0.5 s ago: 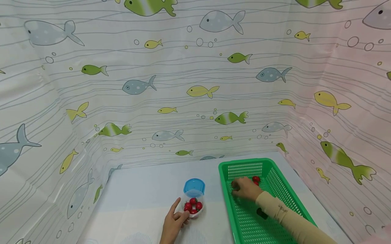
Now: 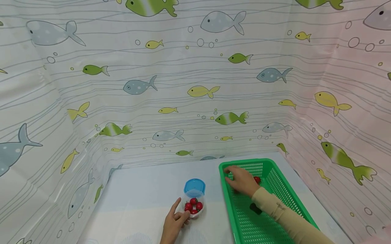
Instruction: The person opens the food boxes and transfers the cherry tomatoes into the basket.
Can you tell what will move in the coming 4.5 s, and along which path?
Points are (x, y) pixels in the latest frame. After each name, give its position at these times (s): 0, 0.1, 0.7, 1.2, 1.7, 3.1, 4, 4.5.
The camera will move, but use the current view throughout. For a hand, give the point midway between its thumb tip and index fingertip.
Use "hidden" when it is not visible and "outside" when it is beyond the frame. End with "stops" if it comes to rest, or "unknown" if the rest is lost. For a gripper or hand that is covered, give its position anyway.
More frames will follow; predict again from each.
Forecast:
red cherry tomato: (189, 207) (189, 207) (189, 207) (189, 207) hidden hidden (190, 202) (195, 193)
right hand: (221, 176) (218, 175) (197, 180) (183, 190) (179, 204) (183, 213) (185, 204) (190, 195)

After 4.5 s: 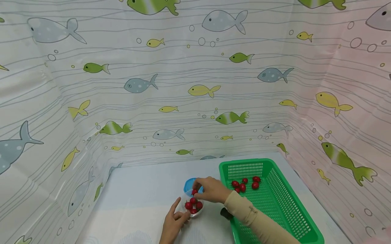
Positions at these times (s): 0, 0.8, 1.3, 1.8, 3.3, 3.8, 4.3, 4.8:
red cherry tomato: (195, 192) (216, 171) (229, 177) (234, 192) (233, 200) stops
right hand: (190, 194) (212, 174) (223, 179) (228, 195) (227, 190) (214, 182) (199, 180) (190, 183)

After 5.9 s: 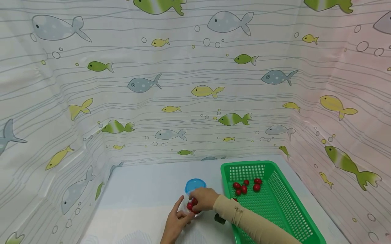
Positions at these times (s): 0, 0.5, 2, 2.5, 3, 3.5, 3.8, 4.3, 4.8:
red cherry tomato: (194, 201) (195, 203) (197, 203) (196, 200) (196, 194) (208, 186) (216, 180) (230, 178) (238, 191)
right hand: (187, 206) (190, 204) (194, 210) (192, 207) (191, 198) (202, 189) (211, 183) (227, 180) (234, 192)

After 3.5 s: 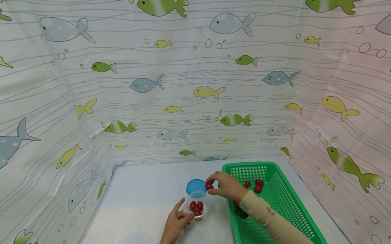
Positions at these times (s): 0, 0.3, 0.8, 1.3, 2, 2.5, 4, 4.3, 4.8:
red cherry tomato: (209, 186) (217, 181) (231, 178) (239, 191) (241, 197) (241, 198) hidden hidden hidden
right hand: (203, 189) (212, 183) (228, 180) (235, 193) (236, 199) (236, 197) (210, 186) (203, 187) (197, 190)

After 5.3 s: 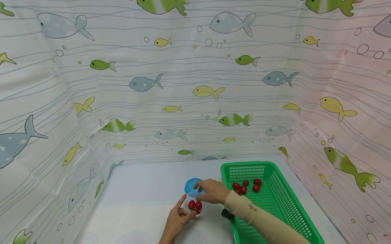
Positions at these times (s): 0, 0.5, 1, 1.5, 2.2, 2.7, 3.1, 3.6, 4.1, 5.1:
red cherry tomato: (199, 205) (199, 205) (198, 205) (197, 204) (198, 204) (197, 200) (197, 194) (201, 187) (213, 184) (243, 185)
right hand: (191, 196) (190, 205) (192, 211) (194, 210) (193, 210) (191, 204) (190, 198) (195, 189) (208, 186) (239, 186)

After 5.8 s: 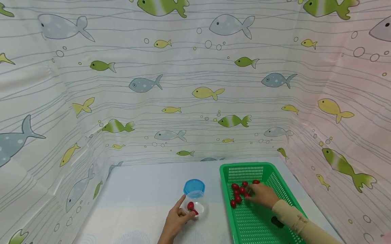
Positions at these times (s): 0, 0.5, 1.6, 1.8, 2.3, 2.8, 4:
right hand: (243, 199) (243, 201) (228, 185) (224, 185) (210, 187) (200, 190) (185, 200)

